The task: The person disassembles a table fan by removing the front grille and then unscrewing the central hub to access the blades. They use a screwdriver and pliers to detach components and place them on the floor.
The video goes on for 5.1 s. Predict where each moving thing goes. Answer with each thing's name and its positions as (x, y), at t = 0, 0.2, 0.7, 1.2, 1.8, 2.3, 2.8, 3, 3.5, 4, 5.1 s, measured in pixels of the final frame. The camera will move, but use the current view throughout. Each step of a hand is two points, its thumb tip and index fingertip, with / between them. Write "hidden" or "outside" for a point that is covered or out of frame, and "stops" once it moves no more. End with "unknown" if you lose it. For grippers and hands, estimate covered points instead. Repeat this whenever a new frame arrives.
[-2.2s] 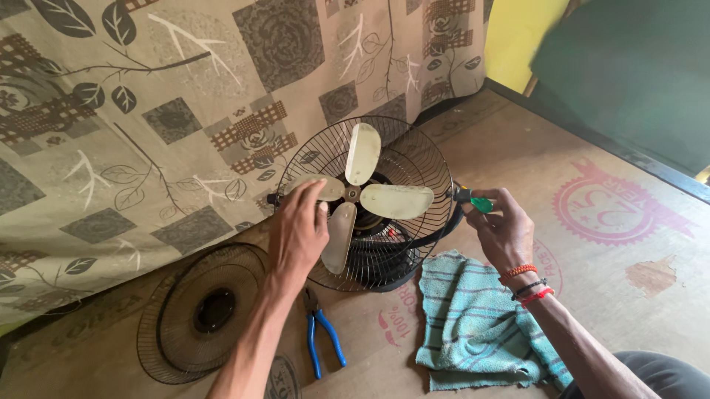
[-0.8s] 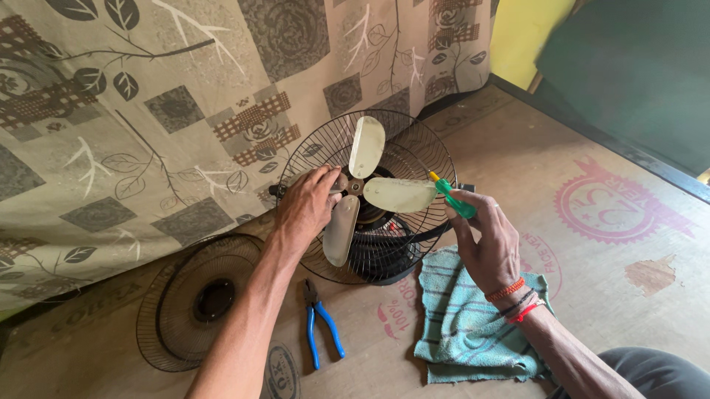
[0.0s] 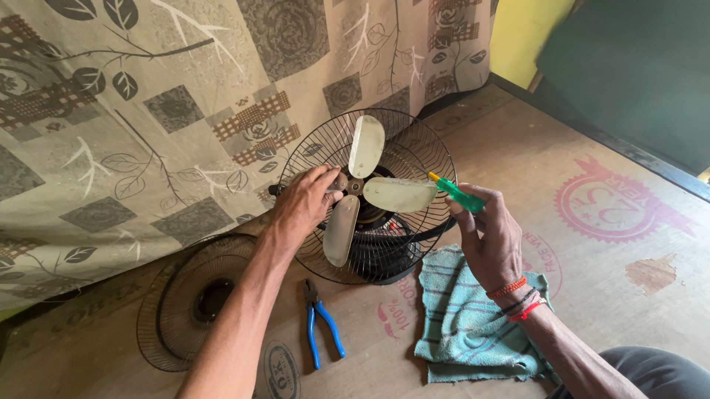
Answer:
green-handled screwdriver: (453, 192) (452, 192) (422, 205) (413, 211) stops
left hand: (339, 196)/(336, 170) (340, 196)/(336, 170) (340, 197)/(336, 173) (343, 197)/(333, 175) (344, 199)/(334, 174) (345, 199)/(334, 174) (345, 198)/(334, 174) (345, 199)/(334, 174) (347, 199)/(329, 178) stops
right hand: (454, 205)/(467, 190) (454, 204)/(468, 190) (438, 224)/(449, 205) (430, 234)/(441, 214) stops

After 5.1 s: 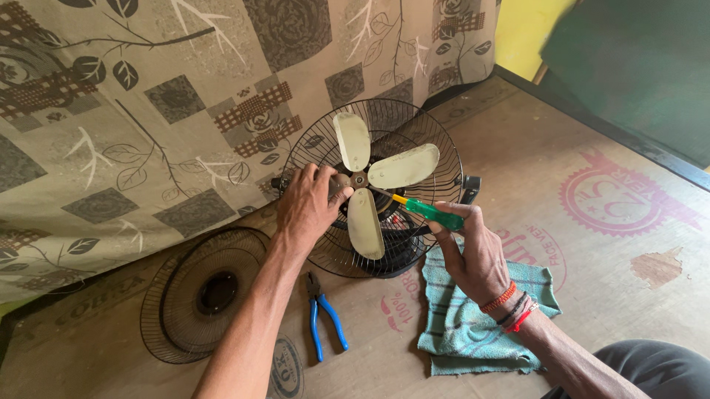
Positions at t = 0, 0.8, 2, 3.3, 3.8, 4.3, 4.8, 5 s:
green-handled screwdriver: (415, 206) (413, 207) (413, 208) (407, 210) (406, 213) (401, 214) (406, 216) (408, 211)
left hand: (354, 191)/(331, 175) (355, 191)/(331, 175) (353, 191)/(333, 174) (374, 207)/(340, 167) (378, 208)/(339, 169) (381, 209)/(367, 182) (391, 213)/(397, 200) (380, 206)/(361, 171)
right hand: (435, 227)/(446, 206) (435, 230)/(442, 209) (431, 230)/(437, 215) (414, 223)/(410, 202) (415, 228)/(409, 204) (409, 224)/(414, 199) (410, 233)/(418, 219) (413, 225)/(424, 220)

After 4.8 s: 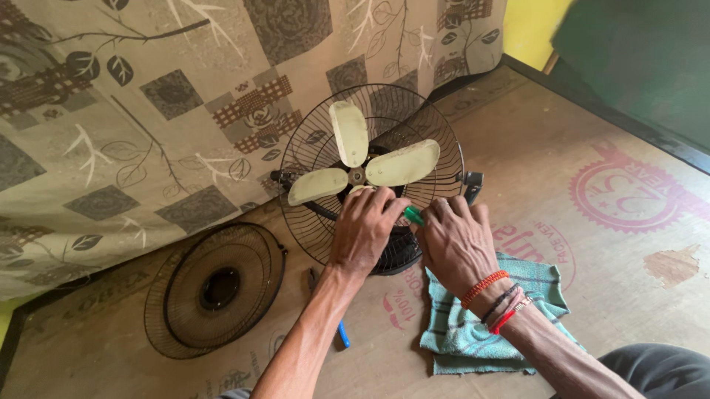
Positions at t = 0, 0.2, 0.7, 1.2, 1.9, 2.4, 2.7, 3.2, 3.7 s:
green-handled screwdriver: (412, 214) (413, 209) (413, 207) (414, 209) (403, 217) (378, 214) stops
left hand: (396, 209)/(403, 196) (385, 202)/(365, 166) (377, 194)/(342, 146) (382, 198)/(334, 149) (378, 206)/(333, 151) (360, 208)/(337, 142) (359, 202)/(338, 140) stops
right hand: (415, 231)/(424, 216) (419, 223)/(430, 218) (413, 216)/(432, 216) (413, 216)/(430, 216) (396, 226)/(414, 222) (375, 226)/(391, 221) (376, 223)/(392, 214) (376, 227)/(391, 226) (378, 227)/(392, 226)

